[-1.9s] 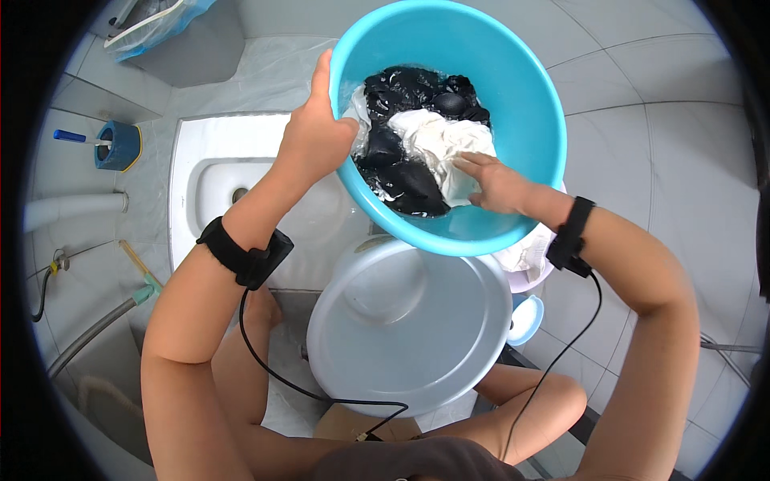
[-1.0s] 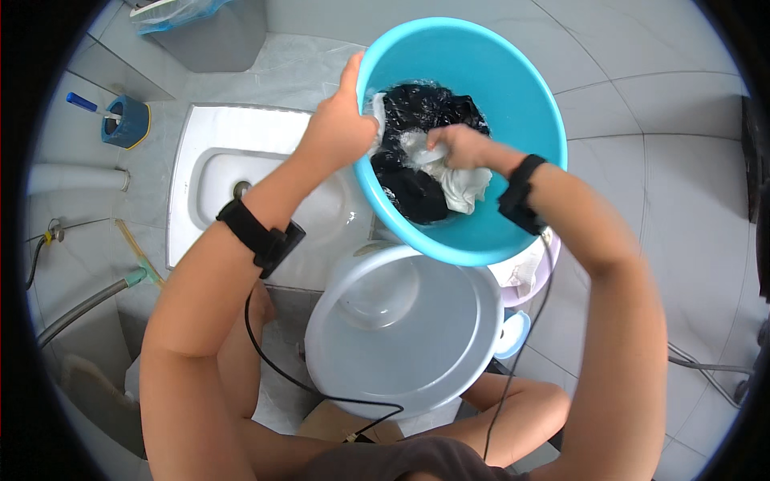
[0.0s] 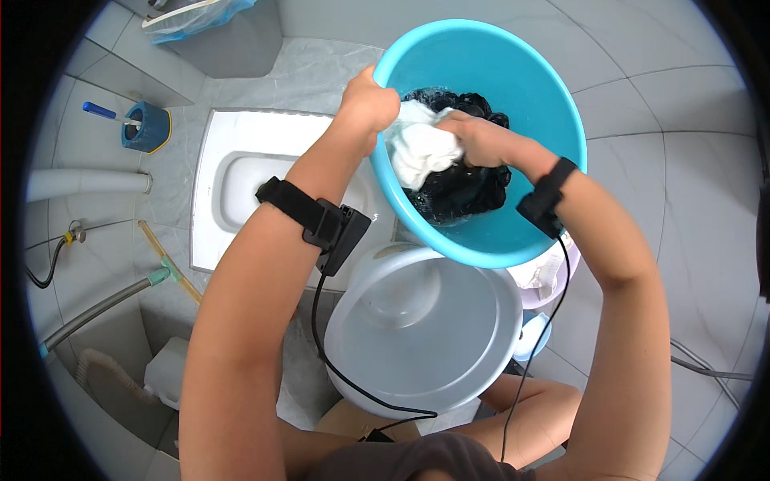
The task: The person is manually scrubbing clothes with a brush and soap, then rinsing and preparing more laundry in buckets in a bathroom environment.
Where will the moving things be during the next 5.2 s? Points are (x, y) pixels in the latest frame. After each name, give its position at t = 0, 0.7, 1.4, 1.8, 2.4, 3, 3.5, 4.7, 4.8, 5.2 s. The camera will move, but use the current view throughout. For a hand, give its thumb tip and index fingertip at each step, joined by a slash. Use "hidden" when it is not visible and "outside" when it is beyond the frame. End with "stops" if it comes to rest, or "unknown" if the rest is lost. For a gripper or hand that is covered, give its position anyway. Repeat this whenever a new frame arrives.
white wet garment: (421, 144) (404, 141) (390, 145) (381, 128) (381, 128) (381, 128) (381, 128) hidden hidden hidden
black wet garment: (463, 178) (463, 178) (441, 163) (439, 138) (431, 145) (452, 123) (452, 123) hidden hidden hidden
lilac basin of white laundry: (541, 274) (541, 274) (541, 274) (541, 274) (541, 274) (535, 225) (507, 211) (562, 238) (557, 226) (544, 213)
left hand: (386, 106)/(390, 80) (385, 55)/(388, 47) (379, 60)/(382, 45) (374, 52)/(379, 41) (374, 49)/(377, 36) (506, 211)/(498, 194) (454, 180)/(431, 179) (469, 208)/(464, 199) (463, 184)/(458, 180) (444, 225)/(390, 190)
right hand: (462, 158)/(428, 136) (434, 168)/(407, 157) (429, 141)/(432, 133) (424, 201)/(410, 149) (445, 141)/(429, 117) (535, 254)/(547, 240) (541, 216)/(533, 223) (613, 218)/(605, 215) (615, 219)/(605, 217) (603, 252)/(591, 248)

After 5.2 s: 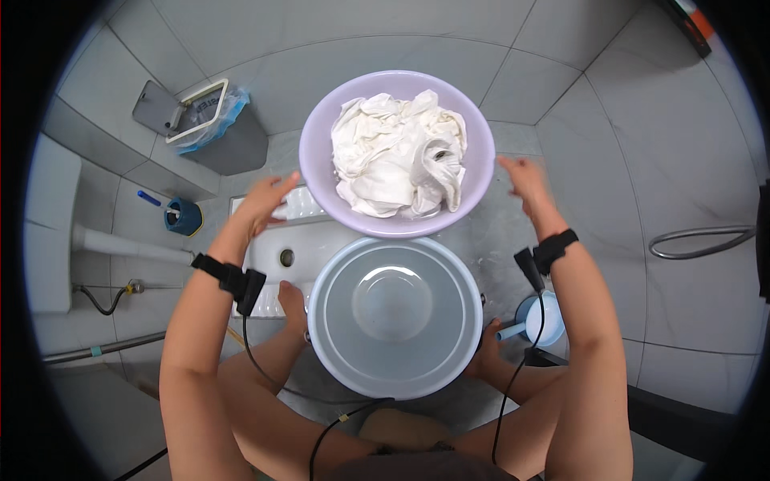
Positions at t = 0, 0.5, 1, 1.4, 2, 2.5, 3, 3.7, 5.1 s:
pale blue bucket: (395, 316) (395, 316) (395, 316) (395, 316) (405, 295) (444, 293) (459, 286) (465, 300) (441, 298)
pink scrub brush: (391, 251) (391, 251) (391, 251) (391, 251) (469, 336) (505, 349) (538, 360) (538, 360) (492, 315)
left hand: (300, 180)/(291, 184) (329, 196)/(334, 199) (309, 171)/(311, 183) (372, 415)/(382, 385) (400, 381)/(429, 362) (433, 362)/(452, 340) (414, 330)/(421, 305) (388, 261)/(378, 246) (426, 276)/(417, 276)
right hand: (496, 158)/(501, 167) (456, 186)/(451, 186) (449, 182)/(442, 190) (532, 343)/(534, 348) (457, 335)/(458, 329) (521, 338)/(527, 340) (544, 326)/(551, 327) (375, 361)/(384, 341) (495, 327)/(511, 313)

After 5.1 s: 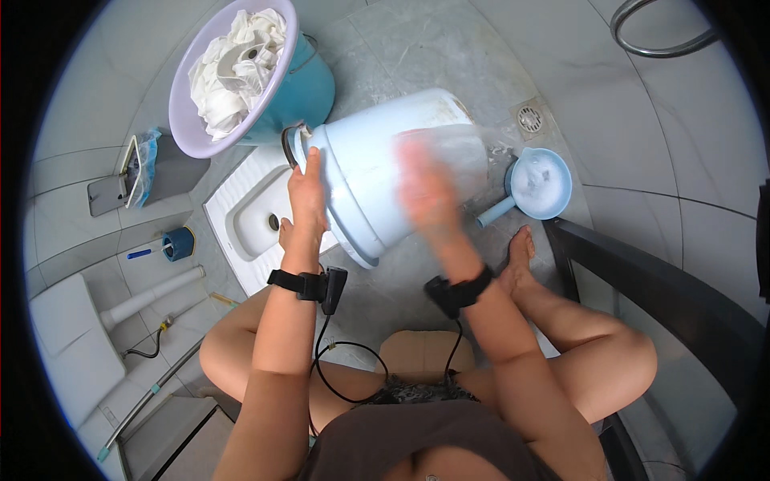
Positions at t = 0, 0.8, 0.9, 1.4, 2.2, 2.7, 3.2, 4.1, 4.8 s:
pale blue bucket: (387, 171) (384, 172) (384, 170) (389, 174) (381, 163) (389, 156) (390, 172) (395, 184) (383, 187)
pink scrub brush: (413, 156) (463, 139) (438, 135) (413, 121) (472, 136) (363, 190) (441, 117) (363, 208) (340, 232)
left hand: (317, 155)/(322, 161) (325, 166)/(328, 167) (324, 165)/(326, 166) (327, 171)/(329, 171) (320, 149)/(325, 152) (315, 143)/(319, 147) (332, 160)/(334, 164) (324, 180)/(346, 173) (318, 183)/(354, 177)
right hand: (432, 170)/(438, 144) (394, 183)/(383, 160) (402, 173)/(394, 149) (410, 137)/(405, 118) (444, 163)/(443, 133) (401, 181)/(396, 154) (416, 133)/(414, 109) (364, 222)/(351, 195) (343, 239)/(332, 211)

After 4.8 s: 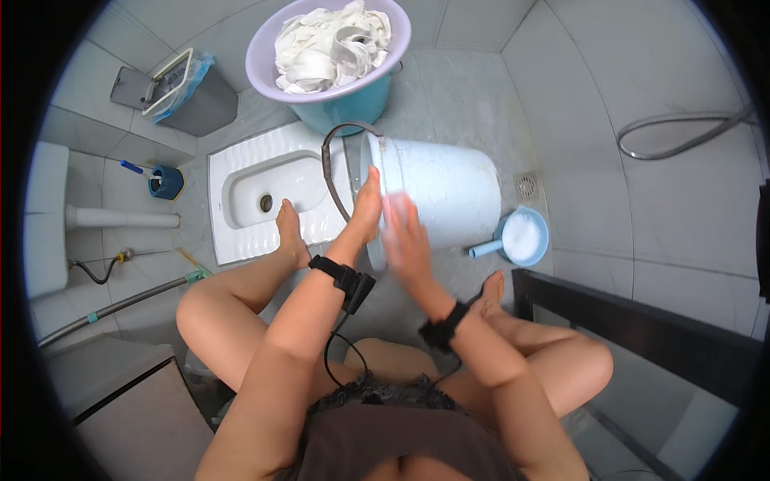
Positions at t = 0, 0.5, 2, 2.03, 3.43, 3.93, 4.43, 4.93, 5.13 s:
pale blue bucket: (427, 195) (436, 198) (424, 210) (424, 211) (420, 221) (422, 221) (429, 220) (421, 216) (420, 215)
pink scrub brush: (396, 213) (405, 203) (415, 147) (419, 147) (358, 208) (369, 181) (470, 191) (404, 212) (490, 197)
left hand: (376, 170)/(400, 180) (383, 171)/(401, 175) (397, 213)/(394, 205) (402, 223)/(391, 207) (386, 235)/(383, 211) (387, 232)/(382, 210) (391, 217)/(386, 200) (385, 199)/(379, 184) (392, 193)/(386, 182)
right hand: (392, 221)/(394, 193) (396, 215)/(398, 186) (410, 153)/(410, 135) (415, 155)/(415, 139) (372, 216)/(354, 198) (376, 202)/(367, 176) (446, 207)/(450, 185) (423, 230)/(424, 205) (472, 211)/(482, 190)

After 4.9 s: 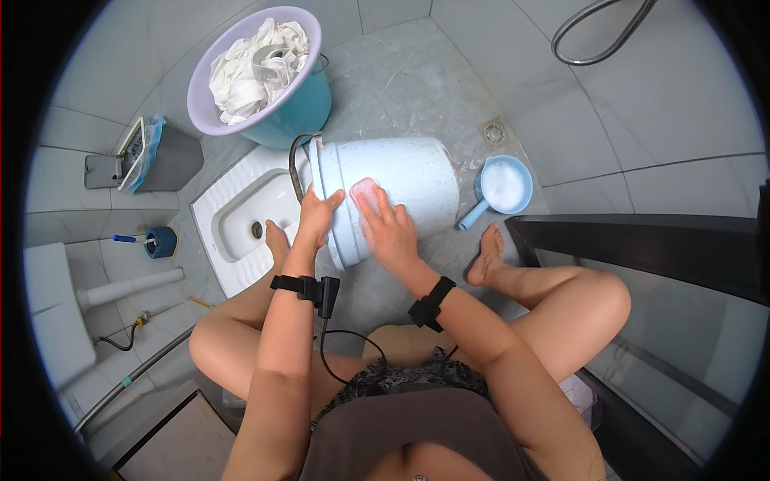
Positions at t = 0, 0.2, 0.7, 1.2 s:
pink scrub brush: (366, 196) (445, 155) (417, 138) (341, 157)
left hand: (345, 190)/(337, 178) (349, 182)/(343, 174) (363, 210)/(343, 191) (354, 238)/(335, 211)
right hand: (389, 207)/(382, 184) (432, 174)/(434, 150) (408, 155)/(409, 132) (349, 182)/(338, 160)

